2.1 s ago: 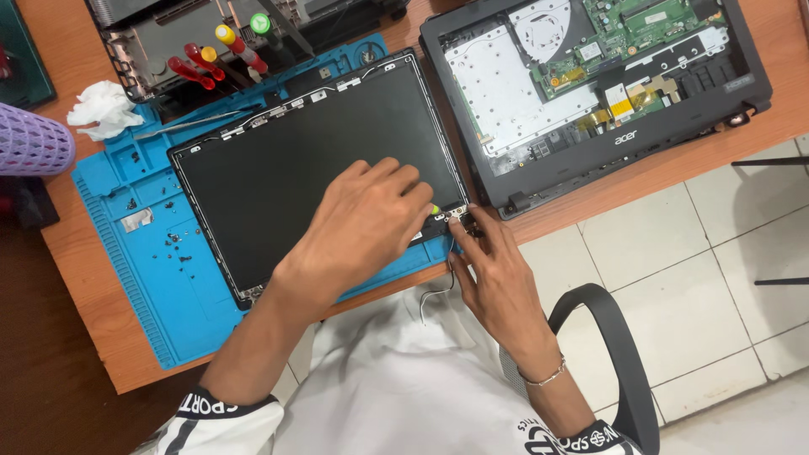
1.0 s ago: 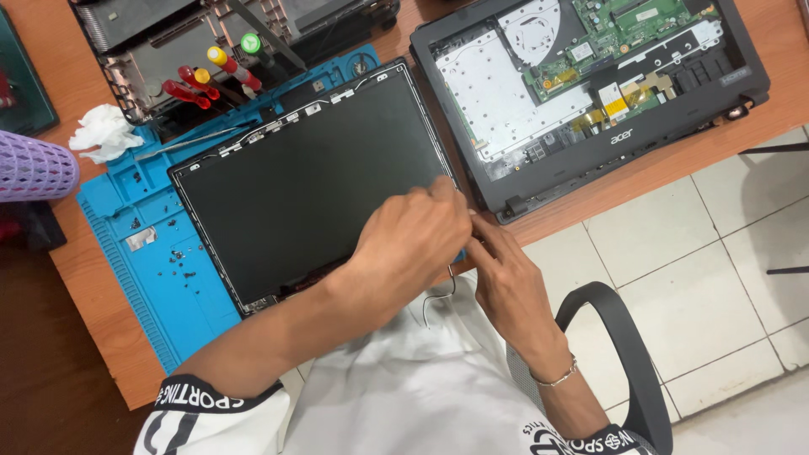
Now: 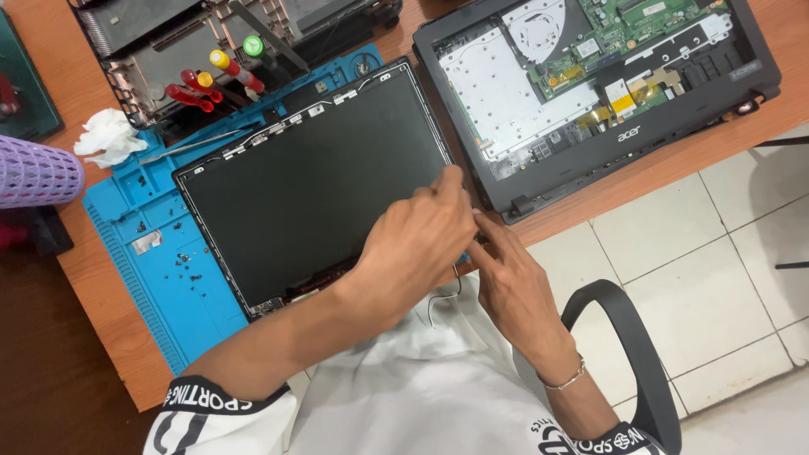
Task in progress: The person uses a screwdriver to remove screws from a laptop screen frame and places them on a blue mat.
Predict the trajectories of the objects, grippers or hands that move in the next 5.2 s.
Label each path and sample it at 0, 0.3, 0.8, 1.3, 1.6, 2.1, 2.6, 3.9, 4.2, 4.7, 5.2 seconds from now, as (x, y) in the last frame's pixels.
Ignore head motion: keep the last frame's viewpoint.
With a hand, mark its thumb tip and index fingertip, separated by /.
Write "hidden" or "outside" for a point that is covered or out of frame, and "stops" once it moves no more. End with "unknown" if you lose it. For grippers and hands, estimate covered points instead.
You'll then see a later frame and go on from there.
lime green precision screwdriver: hidden hidden hidden hidden hidden hidden (336, 242) (174, 308) (189, 312) (206, 307) (220, 304)
left hand: (441, 245)/(430, 219) (435, 247)/(429, 220) (448, 235)/(446, 228) (430, 234)/(426, 223) (433, 225)/(432, 222) (431, 251)/(434, 223) (333, 244)/(325, 241) (168, 318)/(172, 312) (173, 323)/(180, 323) (186, 316)/(195, 316) (200, 313)/(209, 312)
right hand: (494, 272)/(462, 231) (494, 275)/(466, 239) (485, 270)/(467, 244) (483, 273)/(466, 251) (482, 271)/(464, 246) (480, 269)/(464, 244) (451, 278)/(437, 245) (239, 280)/(218, 255) (232, 280)/(217, 262) (254, 267)/(247, 258) (276, 267)/(269, 257)

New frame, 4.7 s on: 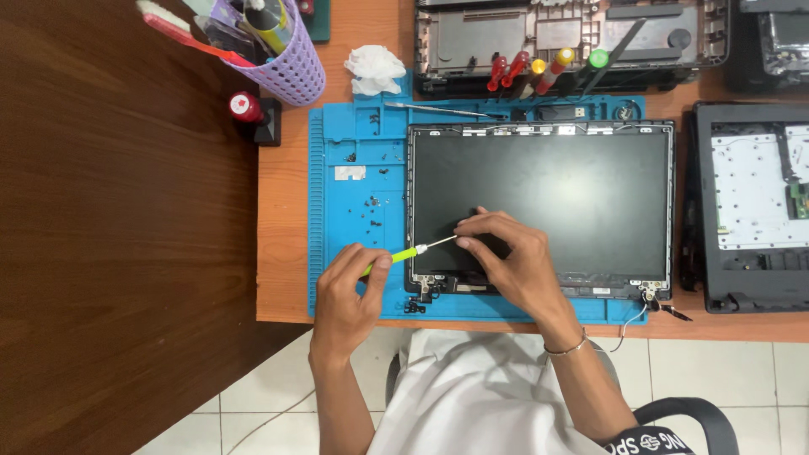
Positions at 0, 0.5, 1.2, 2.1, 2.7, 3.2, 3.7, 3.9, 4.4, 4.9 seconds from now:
lime green precision screwdriver: (403, 255) (421, 259) (428, 259) (499, 257) (688, 292) hidden hidden hidden hidden hidden
left hand: (386, 257)/(384, 259) (405, 260)/(402, 261) (413, 260)/(410, 261) (488, 259)/(484, 253) (685, 294)/(665, 290) (689, 290)/(678, 285) (694, 315)/(719, 298) (670, 308)/(683, 293) (684, 312)/(709, 304) (673, 328)/(698, 301)
right hand: (461, 239)/(459, 229) (477, 249)/(474, 237) (486, 249)/(481, 237) (566, 280)/(580, 254) (667, 328)/(698, 315) (654, 318)/(672, 300) (644, 315)/(662, 302) stops

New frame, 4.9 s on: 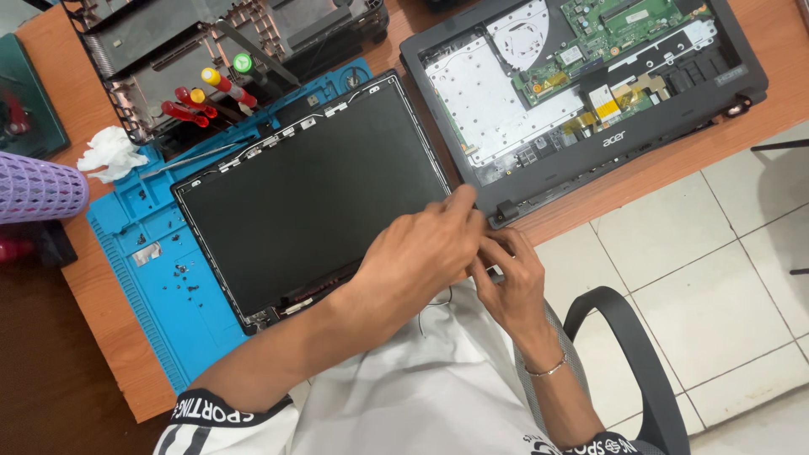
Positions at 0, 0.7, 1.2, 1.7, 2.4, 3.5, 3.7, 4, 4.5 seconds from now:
lime green precision screwdriver: hidden hidden hidden hidden hidden (207, 316) (179, 341) (157, 345) (153, 328)
left hand: (455, 265)/(454, 233) (433, 253)/(435, 226) (441, 251)/(439, 236) (442, 251)/(437, 228) (433, 241)/(433, 231) (192, 330)/(202, 322) (168, 356)/(173, 346) (149, 360)/(151, 346) (147, 339)/(151, 329)
right hand: (471, 256)/(474, 235) (472, 256)/(474, 235) (473, 256)/(473, 234) (474, 257)/(472, 233) (474, 257)/(475, 238) (355, 265)/(360, 264) (286, 282)/(290, 276) (227, 280)/(214, 269) (204, 287)/(185, 275)

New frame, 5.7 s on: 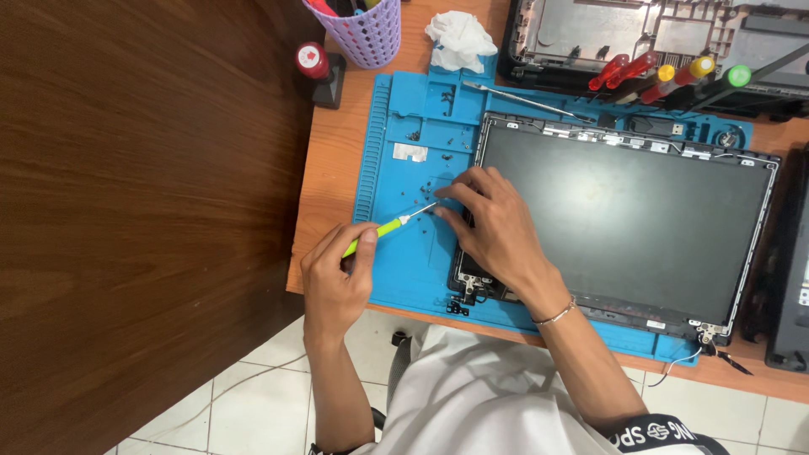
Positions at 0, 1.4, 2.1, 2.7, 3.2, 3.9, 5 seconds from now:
lime green precision screwdriver: (387, 227) (429, 242) (566, 291) (789, 377) hidden hidden hidden
left hand: (372, 230)/(376, 231) (417, 246)/(417, 237) (547, 290)/(553, 281) (772, 381)/(760, 367) (777, 367)/(744, 353) (743, 401)/(734, 356) (709, 376)/(736, 363)
right hand: (439, 213)/(442, 197) (487, 231)/(493, 219) (604, 287)/(623, 277) (752, 375)/outside (710, 382)/(726, 374) (688, 361)/(711, 349) (686, 363)/(712, 353)

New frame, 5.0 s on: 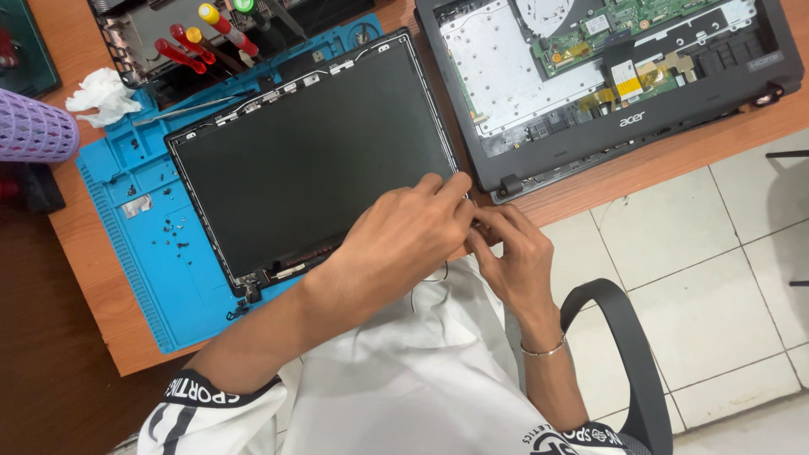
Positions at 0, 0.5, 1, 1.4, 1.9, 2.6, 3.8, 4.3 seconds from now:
left hand: (435, 239)/(443, 215) (433, 231)/(435, 220) (433, 221)/(429, 216) (442, 229)/(447, 223) (429, 228)/(434, 222) (424, 219)/(422, 213) (444, 232)/(445, 228) (327, 226)/(319, 217)
right hand: (468, 231)/(473, 210) (470, 231)/(474, 211) (472, 232)/(475, 214) (474, 231)/(478, 218) (474, 232)/(479, 215) (474, 233)/(476, 217) (476, 234)/(478, 220) (475, 233)/(482, 229)

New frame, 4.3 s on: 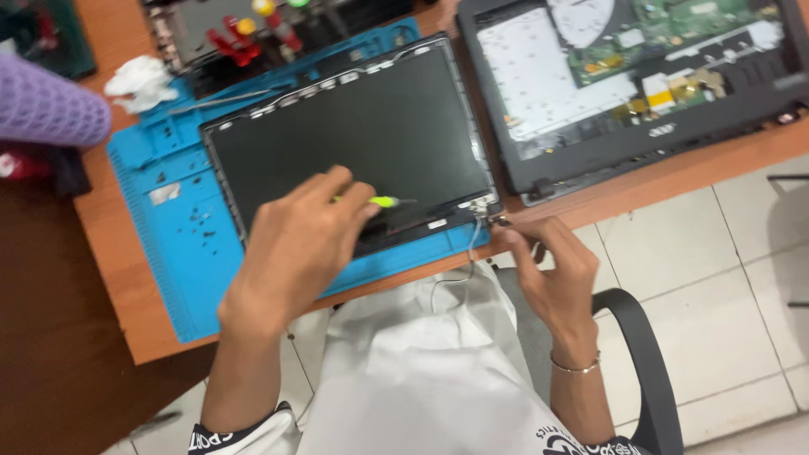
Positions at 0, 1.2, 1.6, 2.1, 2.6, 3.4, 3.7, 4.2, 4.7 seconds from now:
lime green precision screwdriver: (382, 202) (175, 285) (206, 208) (299, 76) (250, 71) (139, 235) (153, 241) (155, 239) (164, 240)
left hand: (370, 211)/(362, 202) (177, 289)/(169, 282) (214, 212)/(196, 196) (305, 85)/(281, 61) (239, 79)/(223, 63) (126, 246)/(128, 240) (142, 252)/(144, 245) (144, 249)/(149, 243) (156, 250)/(156, 242)
right hand: (506, 231)/(513, 227) (341, 250)/(355, 248) (381, 207)/(391, 201) (410, 160)/(414, 122) (387, 166)/(390, 116) (248, 204)/(231, 185) (236, 203)/(223, 190) (230, 204)/(221, 197) (228, 196)/(220, 189)

